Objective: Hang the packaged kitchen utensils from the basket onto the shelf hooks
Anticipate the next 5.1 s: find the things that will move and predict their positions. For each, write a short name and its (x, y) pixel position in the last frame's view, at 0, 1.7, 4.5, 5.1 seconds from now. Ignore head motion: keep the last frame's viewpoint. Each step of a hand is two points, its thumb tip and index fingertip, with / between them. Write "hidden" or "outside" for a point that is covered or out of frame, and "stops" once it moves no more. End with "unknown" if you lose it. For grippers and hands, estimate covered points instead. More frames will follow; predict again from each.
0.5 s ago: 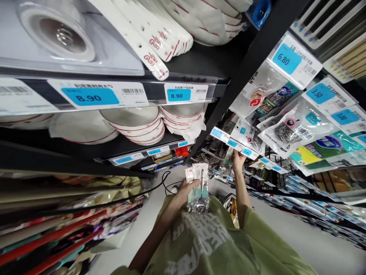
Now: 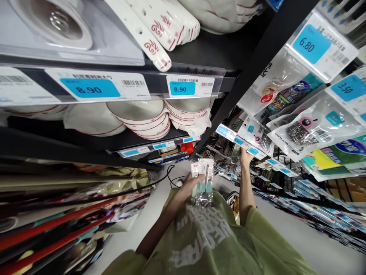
right hand: (241, 142)/(245, 140) (233, 145)/(233, 144) (225, 147)/(226, 146) (225, 166)/(226, 164)

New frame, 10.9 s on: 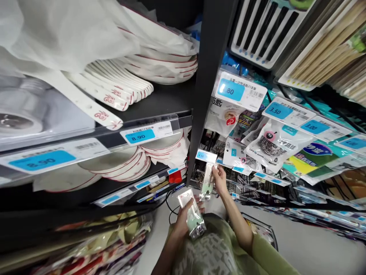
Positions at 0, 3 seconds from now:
bunch of packaged metal spoons: (192, 213) (198, 204)
left hand: (195, 199)/(195, 197) (202, 192)/(199, 189)

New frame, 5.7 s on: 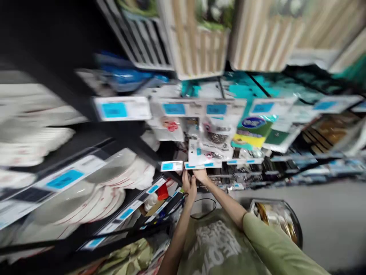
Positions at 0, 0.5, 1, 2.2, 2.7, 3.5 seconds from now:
left hand: (193, 175)/(188, 168) (236, 260)/(241, 255) (269, 273)/(268, 267) (261, 250)/(259, 243) (261, 243)/(260, 237) (260, 245)/(260, 243)
right hand: (192, 167)/(193, 164) (256, 255)/(257, 259) (278, 259)/(277, 260) (268, 236)/(277, 234) (267, 235)/(276, 232) (268, 233)/(277, 235)

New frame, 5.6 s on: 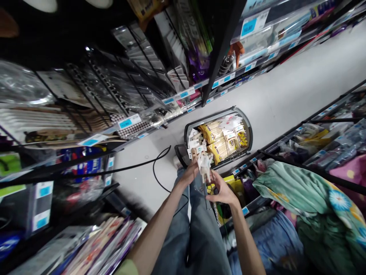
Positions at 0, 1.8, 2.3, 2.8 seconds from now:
bunch of packaged wooden utensils: (205, 168) hidden outside outside
packaged wooden utensil: hidden (243, 174) (255, 260) outside
right hand: (206, 198)/(207, 172) (233, 197)/(237, 196) outside/(251, 233) unknown

